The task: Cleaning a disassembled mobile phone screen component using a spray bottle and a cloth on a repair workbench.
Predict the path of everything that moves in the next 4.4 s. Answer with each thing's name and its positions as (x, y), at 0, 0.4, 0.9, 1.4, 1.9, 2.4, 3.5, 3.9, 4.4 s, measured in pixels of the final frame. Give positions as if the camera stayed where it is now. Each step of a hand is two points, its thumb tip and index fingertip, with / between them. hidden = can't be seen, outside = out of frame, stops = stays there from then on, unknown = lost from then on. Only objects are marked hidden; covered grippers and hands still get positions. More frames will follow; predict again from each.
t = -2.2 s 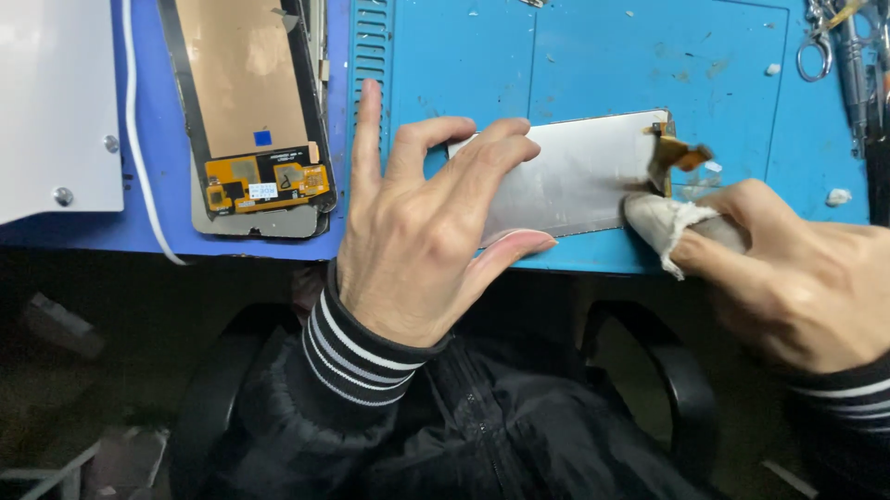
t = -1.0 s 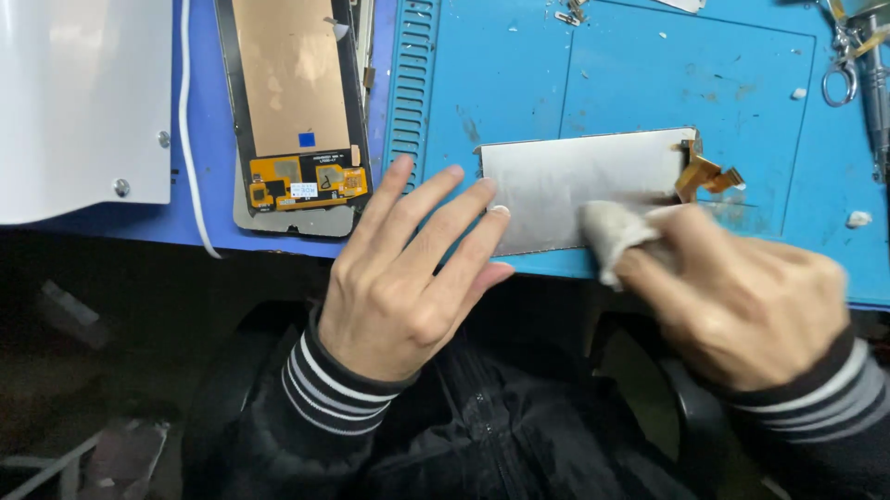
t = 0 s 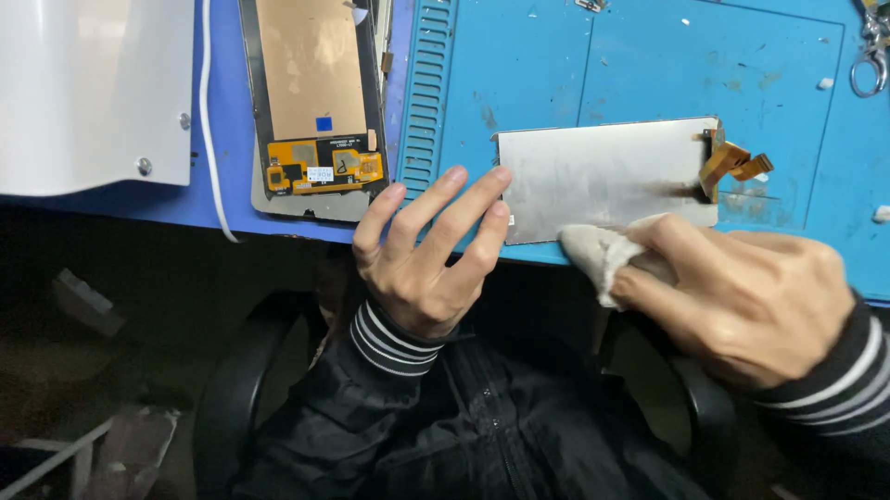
off-white cleaning cloth: (601, 254) (658, 245) (639, 247) (633, 244) (618, 247) (603, 247) (543, 234) (563, 233) (551, 247)
left hand: (495, 204)/(500, 211) (493, 205)/(500, 211) (496, 201)/(500, 209) (496, 200)/(499, 213) (498, 201)/(501, 210) (495, 203)/(500, 209) (484, 209)/(485, 209) (482, 197)/(478, 204) (479, 196)/(481, 197)
right hand: (649, 264)/(617, 239) (702, 276)/(646, 236) (681, 278)/(639, 246) (692, 275)/(640, 247) (687, 268)/(620, 235) (680, 264)/(618, 233) (602, 251)/(553, 216) (605, 246)/(552, 208) (592, 266)/(542, 229)

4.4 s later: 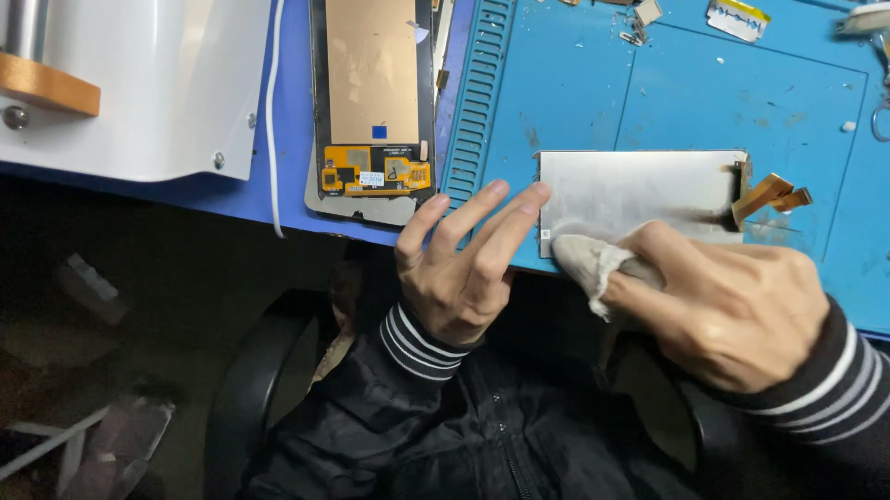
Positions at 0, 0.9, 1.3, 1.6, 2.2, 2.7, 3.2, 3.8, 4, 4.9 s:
off-white cleaning cloth: (591, 264) (573, 266) (590, 275) (602, 280) (587, 274) (597, 246) (589, 198) (571, 174) (576, 227) (578, 228)
silver screen panel with orange flex cable: (641, 204) (640, 205) (645, 195) (641, 191) (649, 190) (653, 193) (650, 188) (646, 188) (646, 191) (651, 204)
left hand: (524, 211)/(530, 213) (535, 201)/(532, 210) (542, 212)/(546, 203) (541, 216)/(550, 204) (541, 219)/(554, 204) (541, 218)/(552, 206) (538, 216)/(546, 213) (531, 217)/(540, 211) (532, 220)/(540, 216) (537, 226)/(542, 224)
right hand: (631, 285)/(583, 246) (629, 302)/(586, 263) (644, 312)/(607, 287) (645, 323)/(610, 291) (645, 310)/(592, 270) (662, 284)/(596, 231) (651, 243)/(594, 195) (615, 211)/(575, 172) (622, 246)/(590, 214) (632, 252)/(584, 206)

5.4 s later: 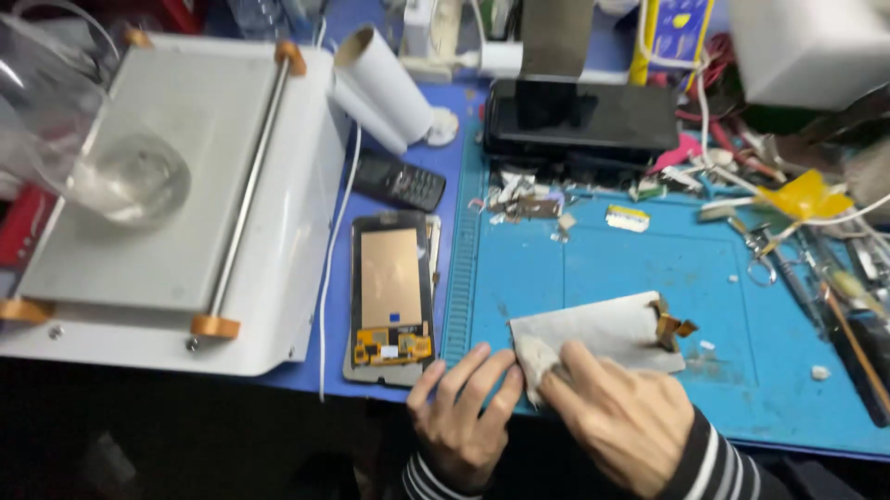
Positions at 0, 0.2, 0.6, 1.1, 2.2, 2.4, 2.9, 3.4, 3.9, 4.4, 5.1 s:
off-white cleaning cloth: (537, 360) (523, 344) (545, 358) (530, 343) (537, 339) (551, 355) (540, 357) (544, 363) (551, 371) (555, 360) (576, 342)
right hand: (571, 392)/(544, 356) (551, 376)/(534, 346) (580, 381)/(567, 358) (567, 367)/(554, 343) (570, 370)/(558, 352) (583, 374)/(554, 342) (570, 372)/(543, 339) (582, 378)/(562, 354) (596, 389)/(562, 353) (596, 384)/(561, 344) (607, 364)/(572, 329)

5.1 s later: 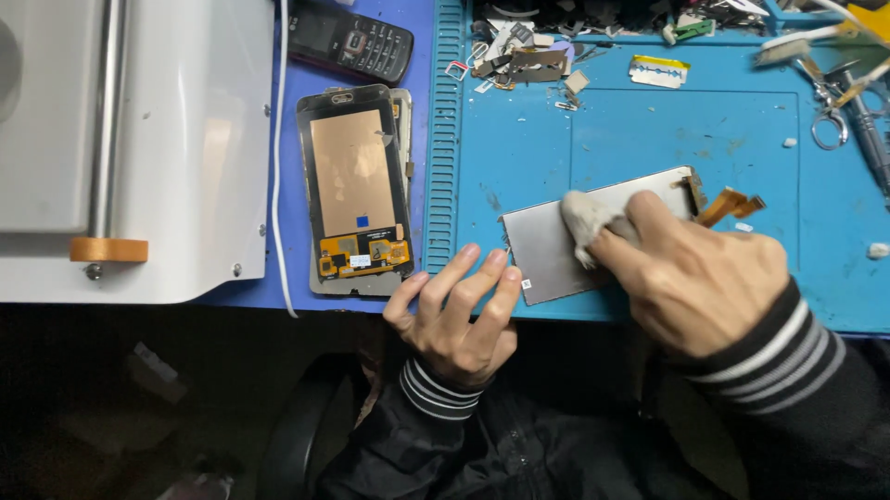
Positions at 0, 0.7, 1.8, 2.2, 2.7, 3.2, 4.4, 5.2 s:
off-white cleaning cloth: (590, 221) (580, 265) (598, 337) (501, 427) (403, 420) (425, 429) outside (366, 443)
silver screen panel with orange flex cable: (606, 235) (608, 236) (612, 237) (656, 242) stops
clear plastic spray bottle: (7, 81) (7, 81) (7, 81) (7, 81) (7, 81) outside outside outside
left hand: (493, 279)/(514, 270) (489, 289)/(514, 273) (495, 299)/(513, 272) (521, 453)/(519, 372) (434, 465)/(393, 471) (389, 418)/(387, 395) outside (322, 414)/(356, 431)
right hand: (626, 245)/(585, 206) (639, 286)/(589, 243) (627, 391)/(598, 358) (525, 450)/(492, 436) (315, 378)/(267, 314) unknown

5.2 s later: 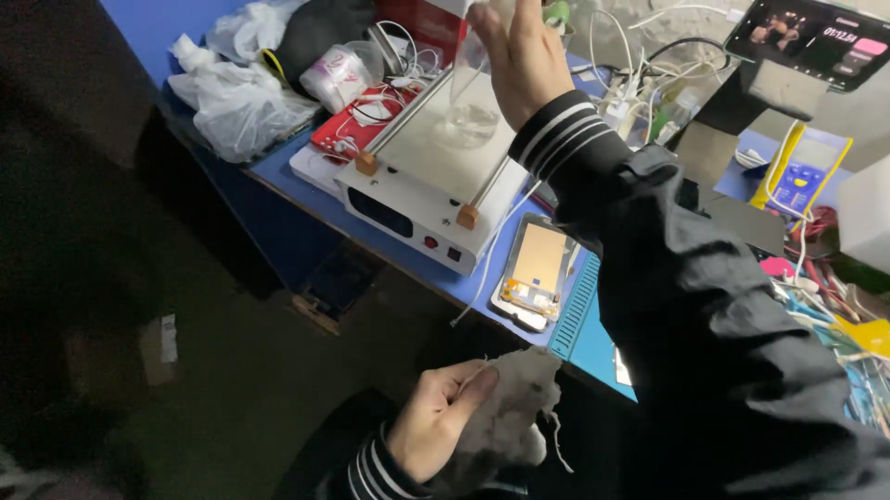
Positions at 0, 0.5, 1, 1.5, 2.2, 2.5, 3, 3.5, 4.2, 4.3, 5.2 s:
off-white cleaning cloth: (508, 412) (541, 428) (683, 439) (716, 445) (734, 470) (730, 466) (707, 420) (682, 389) (681, 413) (686, 393) (667, 385)
silver screen panel with orange flex cable: (624, 365) (624, 365) (624, 365) (624, 365) (624, 365) (624, 365) (692, 384) stops
clear plastic spray bottle: (480, 76) (452, 100) stops
left hand: (492, 377)/(502, 403) (529, 400)/(547, 410) (675, 397)/(673, 382) (703, 380)/(714, 374) (706, 455)/(716, 441) (716, 457)/(713, 459) (654, 413)/(672, 399) (653, 402)/(655, 405) stops
right hand: (483, 18)/outside (593, 371)/(583, 312) (695, 438)/(691, 441) (747, 432)/(728, 453) (759, 469)/(729, 459) (706, 478)/(708, 453) (738, 464)/(704, 413) (712, 427)/(682, 391) (719, 442)/(686, 402) (708, 421)/(684, 391) (700, 407)/(681, 379)

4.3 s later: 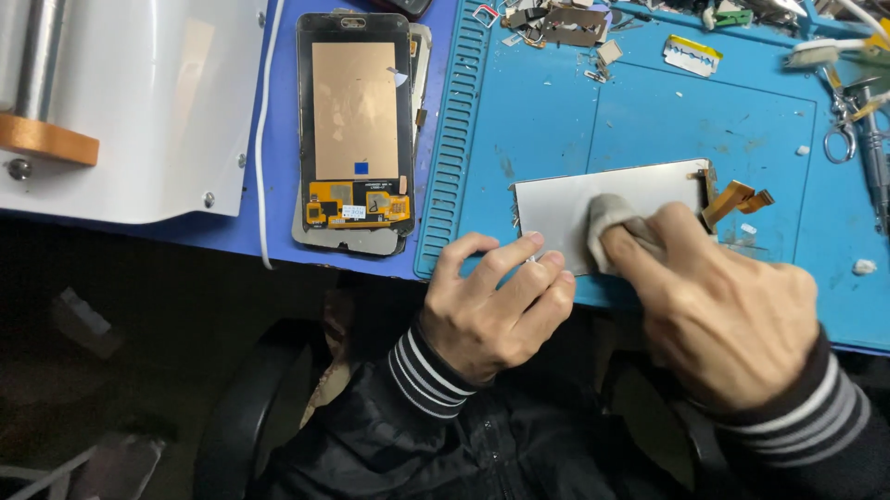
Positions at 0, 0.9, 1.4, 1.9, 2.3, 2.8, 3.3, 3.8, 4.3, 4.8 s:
off-white cleaning cloth: (615, 226) (587, 224) (594, 198) (604, 201) (607, 216) (596, 231) (589, 221) (624, 200) (641, 195) (625, 213)
silver screen panel with orange flex cable: (616, 218) (613, 218) (633, 202) (641, 213) (638, 215) (648, 219) (648, 221) (643, 223) (635, 217) (622, 218)
left hand: (561, 265)/(564, 271) (560, 268)/(563, 272) (576, 266)/(574, 276) (580, 276)/(573, 280) (577, 280)/(576, 281) (577, 277)/(577, 280) (579, 281)/(578, 284) (575, 280)/(577, 284) (568, 272)/(571, 275) (565, 265)/(567, 271)
right hand: (645, 259)/(612, 225) (634, 245)/(606, 209) (631, 245)/(616, 192) (631, 254)/(625, 200) (644, 250)/(629, 203) (638, 269)/(619, 218) (632, 263)/(618, 213) (642, 247)/(635, 198) (653, 237)/(644, 198) (652, 243)/(629, 201)

